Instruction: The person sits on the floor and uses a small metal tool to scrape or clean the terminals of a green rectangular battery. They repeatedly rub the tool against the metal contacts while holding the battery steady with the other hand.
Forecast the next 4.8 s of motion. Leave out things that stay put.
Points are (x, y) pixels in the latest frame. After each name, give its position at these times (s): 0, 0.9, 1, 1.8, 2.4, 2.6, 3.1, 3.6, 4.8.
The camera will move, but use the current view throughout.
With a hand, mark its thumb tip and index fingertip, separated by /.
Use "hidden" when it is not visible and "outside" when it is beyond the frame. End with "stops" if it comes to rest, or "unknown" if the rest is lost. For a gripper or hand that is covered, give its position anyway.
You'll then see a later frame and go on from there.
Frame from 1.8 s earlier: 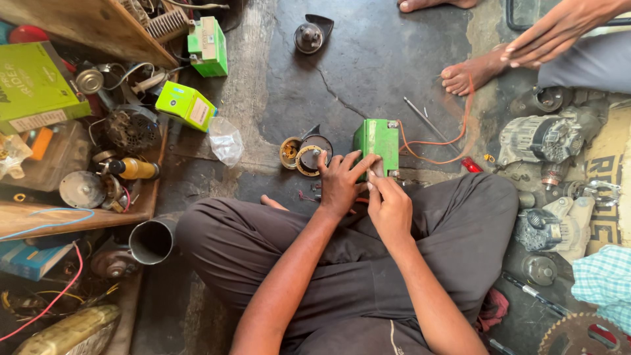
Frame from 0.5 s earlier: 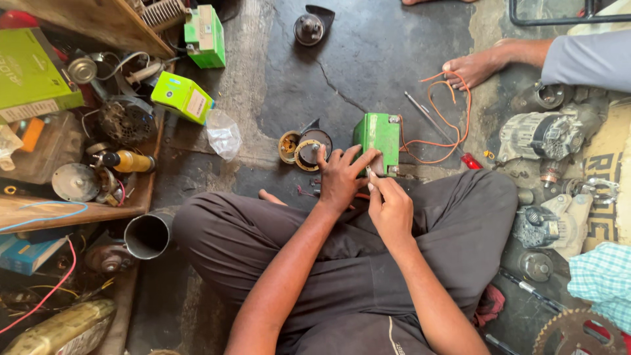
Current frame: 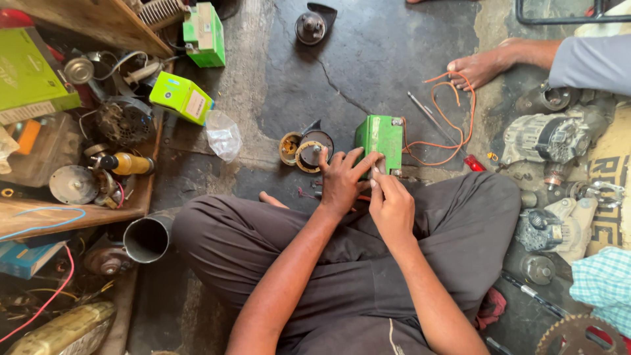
green rectangular battery with orange leads: (381, 144) (382, 146) (383, 143) (382, 147) (383, 147) (382, 143) (382, 148) (379, 146) (361, 150)
small metal scraping tool: (375, 172) (375, 174) (375, 171) (375, 177) (376, 175) (375, 170) (373, 175) (373, 175) (364, 97)
left hand: (374, 180)/(378, 157) (374, 180)/(380, 156) (373, 180)/(380, 155) (372, 180)/(379, 154) (375, 181)/(380, 155) (374, 181)/(381, 155) (374, 181)/(380, 155) (375, 181)/(377, 153) (372, 186)/(365, 156)
right hand: (376, 185)/(375, 177) (376, 185)/(374, 177) (376, 184)/(374, 180) (377, 183)/(374, 176) (377, 183)/(374, 174) (378, 185)/(376, 177) (376, 184)/(376, 178) (377, 185)/(376, 180) (371, 106)/(367, 101)

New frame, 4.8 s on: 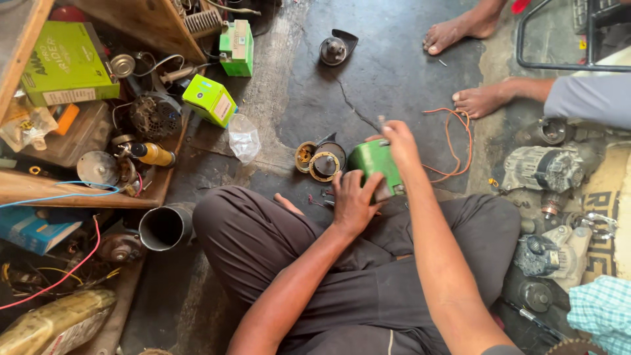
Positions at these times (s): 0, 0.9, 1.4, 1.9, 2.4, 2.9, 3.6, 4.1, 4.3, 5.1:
small metal scraping tool: (382, 121) (384, 194) (387, 191) (386, 186) (385, 190) stops
right hand: (387, 130)/(384, 125) (389, 204)/(394, 200) (389, 200)/(391, 188) (389, 203)/(387, 192) (388, 201)/(385, 193) (384, 201)/(380, 192) (387, 198)/(383, 190) (383, 199)/(385, 196) stops

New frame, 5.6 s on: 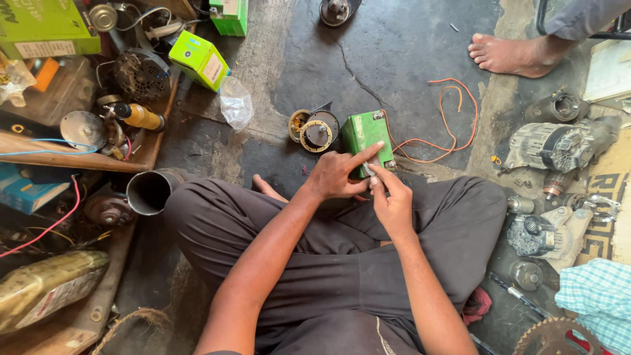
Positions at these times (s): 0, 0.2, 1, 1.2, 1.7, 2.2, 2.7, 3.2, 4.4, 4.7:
left hand: (372, 183)/(379, 142) (372, 180)/(379, 146) (365, 180)/(377, 147) (364, 181)/(376, 148) (366, 177)/(377, 146) (368, 174)/(376, 147) (366, 180)/(378, 146) (367, 179)/(377, 148) (369, 176)/(367, 141) (365, 172)/(367, 149)
right hand: (374, 178)/(372, 164) (375, 177)/(372, 165) (364, 179)/(366, 166) (360, 178)/(371, 164) (356, 175)/(366, 173) (356, 175)/(367, 175) (358, 176)/(366, 176) (356, 174)/(368, 171) stops

